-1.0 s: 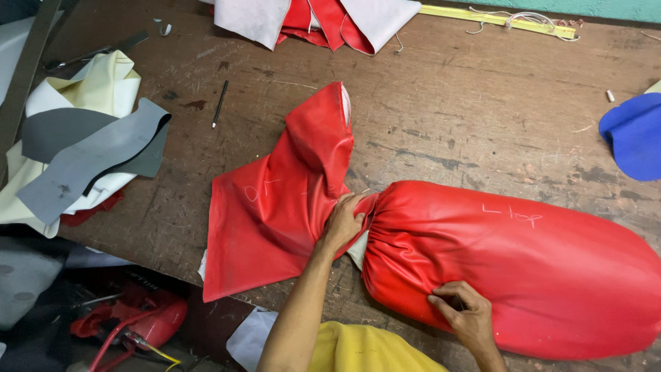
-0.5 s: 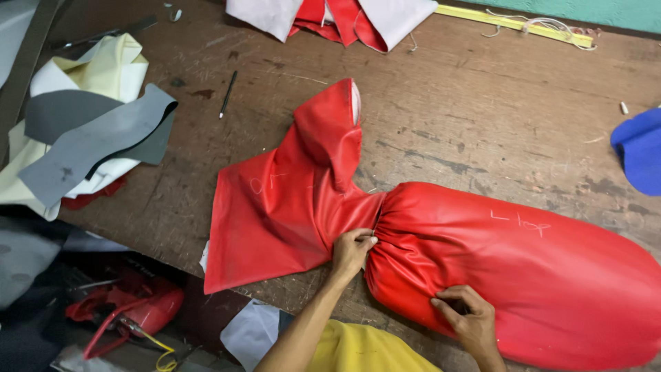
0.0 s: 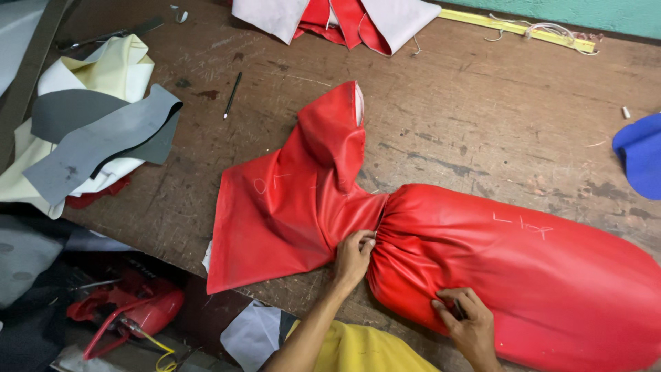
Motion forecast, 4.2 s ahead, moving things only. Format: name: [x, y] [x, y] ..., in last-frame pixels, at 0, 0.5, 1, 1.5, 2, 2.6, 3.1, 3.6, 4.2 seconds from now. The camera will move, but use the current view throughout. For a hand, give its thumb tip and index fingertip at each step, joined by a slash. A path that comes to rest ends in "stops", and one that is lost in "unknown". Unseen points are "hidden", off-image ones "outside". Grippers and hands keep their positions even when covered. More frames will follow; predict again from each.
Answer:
red vinyl cover: [313, 207] [309, 199] [307, 190] [304, 192] [308, 156] [311, 161] [314, 166] stops
yellow-green utility knife: [459, 308] [448, 287] [462, 284] [460, 279] [463, 278] [434, 250] [400, 198] [403, 209] [404, 211]
left hand: [374, 240]/[373, 230] [391, 194]/[394, 182] [372, 180]/[382, 178] [333, 248]/[332, 219] [308, 169]/[312, 154] [382, 198]/[382, 195] [382, 194]/[382, 197] [378, 194]/[379, 194] [376, 192]/[380, 193]
right hand: [435, 304]/[441, 292] [448, 276]/[439, 266] [464, 269]/[457, 261] [463, 264]/[456, 254] [465, 264]/[458, 253] [432, 232]/[426, 225] [394, 179]/[392, 179] [394, 195]/[393, 195] [395, 197]/[393, 197]

